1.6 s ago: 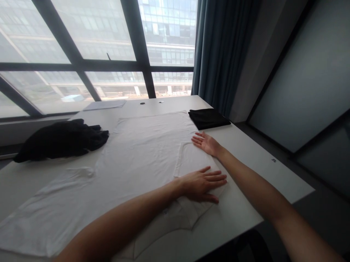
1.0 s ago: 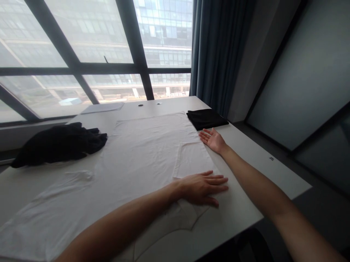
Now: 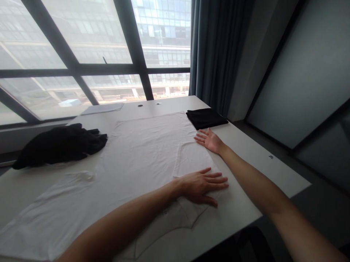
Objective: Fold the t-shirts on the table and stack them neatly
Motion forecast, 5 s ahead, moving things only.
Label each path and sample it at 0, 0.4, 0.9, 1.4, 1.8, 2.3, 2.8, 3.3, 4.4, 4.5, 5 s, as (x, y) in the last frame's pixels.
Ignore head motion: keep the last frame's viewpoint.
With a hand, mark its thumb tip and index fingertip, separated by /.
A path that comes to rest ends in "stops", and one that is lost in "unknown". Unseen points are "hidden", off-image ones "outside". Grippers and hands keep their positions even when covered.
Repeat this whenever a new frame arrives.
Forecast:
right hand: (208, 128)/(200, 130) (195, 134)/(186, 141) (215, 125)/(205, 125) (214, 127)/(207, 126) (204, 130)/(195, 133) (200, 134)/(189, 141) (203, 130)/(190, 137) (203, 131)/(190, 138) (209, 128)/(195, 131) (202, 130)/(189, 137) (203, 129)/(193, 133)

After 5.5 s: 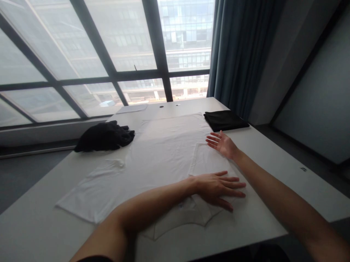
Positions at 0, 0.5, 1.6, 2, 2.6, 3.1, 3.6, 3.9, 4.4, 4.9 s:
white t-shirt: (168, 160) (176, 161) (173, 159) (169, 161) (176, 160) (175, 157) stops
left hand: (233, 214)/(251, 198) (160, 159)/(165, 151) (74, 187)/(69, 182) (138, 188)/(146, 184) (125, 163)/(129, 158) (128, 164)/(131, 160) (128, 163)/(131, 158) (128, 163)/(131, 157) (125, 163)/(132, 156) (140, 169)/(138, 160)
right hand: (221, 131)/(213, 132) (221, 132)/(213, 135) (130, 166)/(129, 170) (128, 161)/(132, 162) (140, 162)/(142, 152) (143, 171)/(144, 152) (153, 178)/(147, 163) (148, 162)/(150, 156) (146, 153)/(144, 151) (149, 151)/(148, 150)

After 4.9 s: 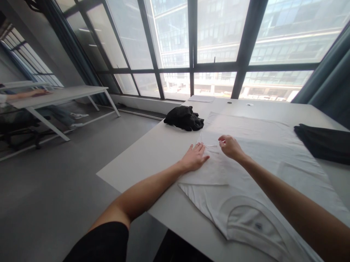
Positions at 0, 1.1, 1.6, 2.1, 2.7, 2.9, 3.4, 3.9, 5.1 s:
white t-shirt: (249, 159) (244, 160) stops
left hand: (210, 156)/(208, 146) (210, 149)/(211, 144) (209, 143)/(206, 144) (208, 141)/(206, 142) (221, 153)/(217, 143) (211, 145)/(208, 138) (207, 148)/(204, 140) (207, 148)/(204, 140) (210, 149)/(209, 139)
right hand: (221, 142)/(218, 141) (283, 172)/(279, 163) (283, 172)/(279, 163) (282, 172)/(279, 163) (282, 172)/(278, 164) (282, 173)/(279, 164) (286, 172)/(279, 163) stops

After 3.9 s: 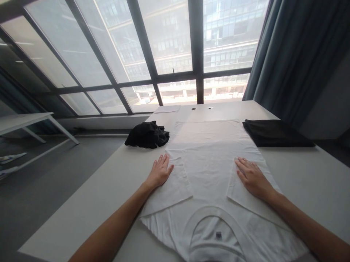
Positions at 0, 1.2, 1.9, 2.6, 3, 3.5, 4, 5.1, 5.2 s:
left hand: (172, 165)/(170, 156) (173, 166)/(172, 155) (177, 171)/(176, 160) (175, 172)/(176, 163) (176, 173)/(178, 163) (176, 170)/(178, 163) (182, 173)/(183, 162) (181, 172)/(181, 160) (181, 172)/(181, 159)

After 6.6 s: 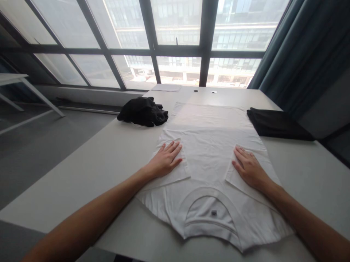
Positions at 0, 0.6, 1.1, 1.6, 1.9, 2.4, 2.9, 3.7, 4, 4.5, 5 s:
white t-shirt: (208, 149) (206, 149) (206, 149) (206, 150) (207, 150) (209, 149) (209, 149) (212, 151) (210, 148) (213, 136) (208, 138)
left hand: (183, 159)/(184, 146) (177, 151)/(176, 139) (175, 149)/(172, 139) (173, 149)/(172, 140) (180, 156)/(180, 142) (189, 171)/(195, 153) (184, 214)/(199, 201) (177, 233)/(183, 229) (172, 211)/(179, 215) (180, 148)/(186, 148) (190, 130)/(192, 132)
right hand: (235, 160)/(233, 150) (235, 160)/(232, 150) (235, 160)/(233, 150) (234, 160)/(232, 150) (234, 160)/(232, 150) (239, 159)/(236, 145) (245, 202)/(233, 189) (260, 240)/(260, 250) (267, 230)/(261, 235) (259, 158)/(252, 160) (231, 135)/(228, 138)

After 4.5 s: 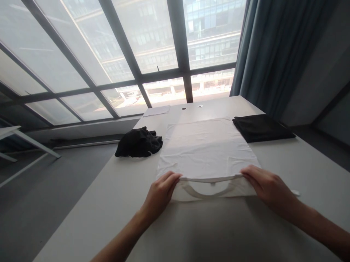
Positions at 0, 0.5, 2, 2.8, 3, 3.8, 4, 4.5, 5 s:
white t-shirt: (205, 159) (203, 155) (203, 150) stops
left hand: (178, 181)/(183, 179) (186, 153)/(187, 154) (163, 152)/(162, 152) (166, 151)/(164, 150) (166, 149)/(164, 148) (168, 151)/(169, 149) (176, 150)/(179, 145) (165, 150)/(164, 151) (165, 150)/(164, 148)
right hand: (245, 176)/(241, 178) (222, 149)/(221, 152) (245, 140)/(245, 140) (238, 142)/(238, 142) stops

